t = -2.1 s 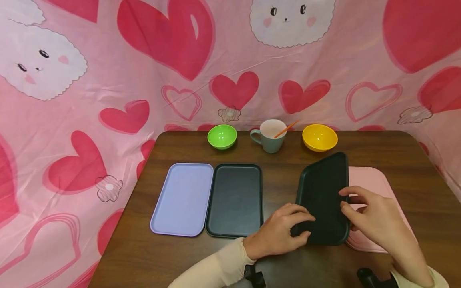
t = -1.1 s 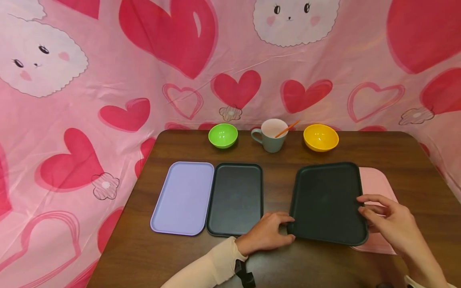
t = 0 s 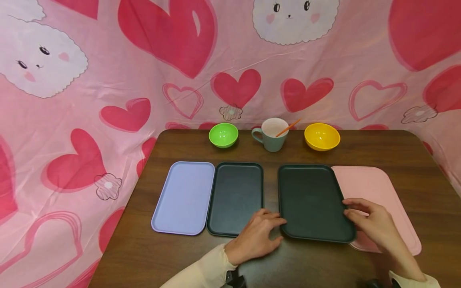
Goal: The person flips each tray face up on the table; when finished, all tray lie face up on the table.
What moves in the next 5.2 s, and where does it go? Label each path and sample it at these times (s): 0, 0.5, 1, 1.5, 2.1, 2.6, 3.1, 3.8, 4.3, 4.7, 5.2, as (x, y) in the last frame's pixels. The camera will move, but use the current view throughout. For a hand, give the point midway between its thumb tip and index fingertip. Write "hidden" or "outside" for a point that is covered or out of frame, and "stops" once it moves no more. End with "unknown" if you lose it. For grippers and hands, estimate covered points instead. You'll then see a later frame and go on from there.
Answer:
dark green tray: (314, 202) (306, 201) (301, 201) (298, 202) stops
left hand: (286, 232) (280, 231) (274, 232) (275, 236) (273, 239) (272, 240) (301, 232) (336, 232) (352, 238) (361, 243) (363, 243)
right hand: (344, 209) (338, 208) (332, 209) (328, 211) (325, 213) (326, 214) (348, 206) (381, 190) (384, 181) (386, 176) (385, 175)

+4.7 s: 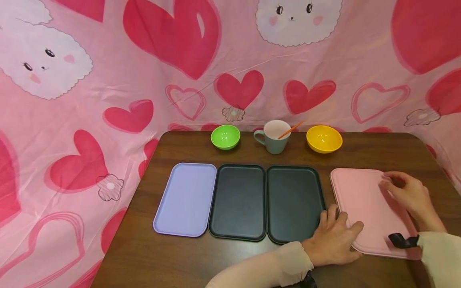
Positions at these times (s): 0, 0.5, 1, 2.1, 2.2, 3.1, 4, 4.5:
pink tray: (375, 210) (375, 210) (375, 211) (375, 210) (375, 209) (375, 206) (373, 201) (368, 198)
left hand: (364, 246) (366, 246) (360, 242) (364, 240) (365, 238) (371, 228) (376, 227) (378, 224)
right hand: (389, 178) (388, 177) (389, 179) (389, 179) (388, 178) (386, 182) (382, 190) (376, 195)

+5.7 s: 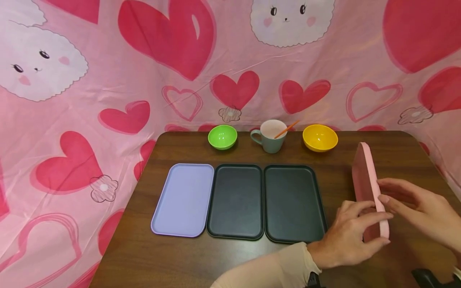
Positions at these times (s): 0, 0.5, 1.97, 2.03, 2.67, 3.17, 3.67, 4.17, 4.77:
pink tray: (368, 193) (373, 193) (379, 200) (380, 200) (383, 201) (381, 202) (371, 203) (363, 204) (359, 204)
left hand: (395, 232) (406, 237) (362, 225) (360, 224) (353, 228) (350, 233) (351, 244) (345, 243) (341, 242)

